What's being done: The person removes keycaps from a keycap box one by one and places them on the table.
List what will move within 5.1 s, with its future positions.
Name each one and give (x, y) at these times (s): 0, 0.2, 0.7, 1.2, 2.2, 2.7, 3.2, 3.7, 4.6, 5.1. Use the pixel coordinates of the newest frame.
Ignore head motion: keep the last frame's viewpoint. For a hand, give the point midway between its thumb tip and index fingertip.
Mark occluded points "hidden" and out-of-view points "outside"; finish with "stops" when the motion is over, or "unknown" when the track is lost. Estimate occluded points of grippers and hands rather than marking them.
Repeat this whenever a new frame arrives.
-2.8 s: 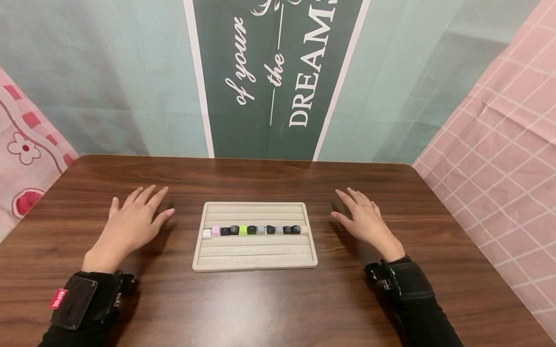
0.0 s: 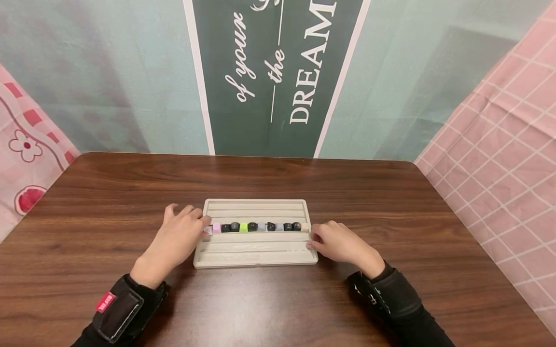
white keycap: (208, 229) (209, 229) (209, 229) (209, 243) (202, 273) stops
left hand: (209, 233) (210, 233) (209, 233) (210, 247) (201, 279) (202, 282) (202, 277) (203, 275) (201, 265) (202, 248)

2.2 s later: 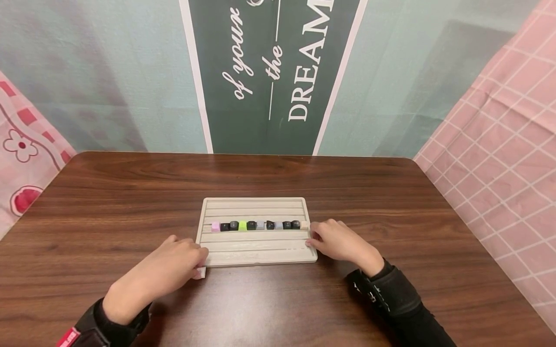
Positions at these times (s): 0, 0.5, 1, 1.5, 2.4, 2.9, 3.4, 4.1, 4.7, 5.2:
left hand: (200, 279) (200, 281) (200, 276) (201, 275) (200, 265) (200, 248) (208, 234) (219, 227) stops

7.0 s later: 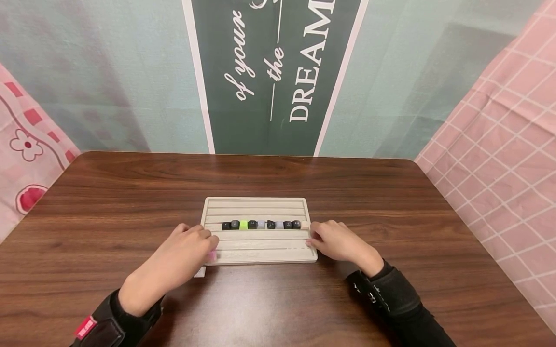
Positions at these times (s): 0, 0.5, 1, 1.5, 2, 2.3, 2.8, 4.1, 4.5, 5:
pink keycap: (213, 255) (211, 265) (209, 272) stops
left hand: (214, 260) (212, 269) (211, 276) (212, 273) (211, 272) (213, 272) (208, 268) (213, 244) (217, 235) (222, 230)

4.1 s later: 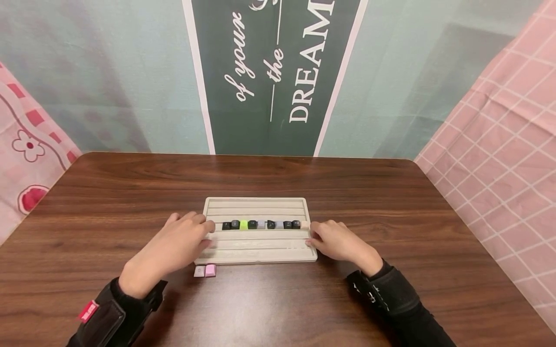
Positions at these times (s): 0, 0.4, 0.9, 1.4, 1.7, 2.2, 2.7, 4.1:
left hand: (214, 243) (217, 235) (223, 230) (225, 228) (227, 228) (230, 227) (229, 229) (228, 231)

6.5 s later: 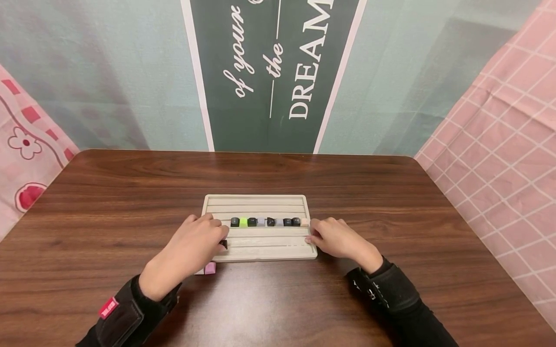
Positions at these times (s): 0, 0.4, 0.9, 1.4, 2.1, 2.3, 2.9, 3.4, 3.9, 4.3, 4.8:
black keycap: (224, 244) (224, 253) (224, 262) hidden hidden hidden hidden (220, 267) stops
left hand: (225, 250) (225, 258) (225, 270) (224, 272) (223, 272) (225, 270) (227, 267) (225, 257) (220, 251) (213, 243) (202, 233)

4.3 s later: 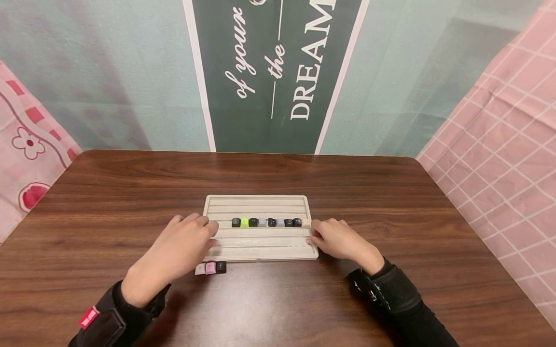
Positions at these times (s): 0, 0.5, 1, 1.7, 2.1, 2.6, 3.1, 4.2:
left hand: (215, 243) (204, 234) (202, 231) (206, 230) (210, 229) (222, 227) (232, 222) (239, 224)

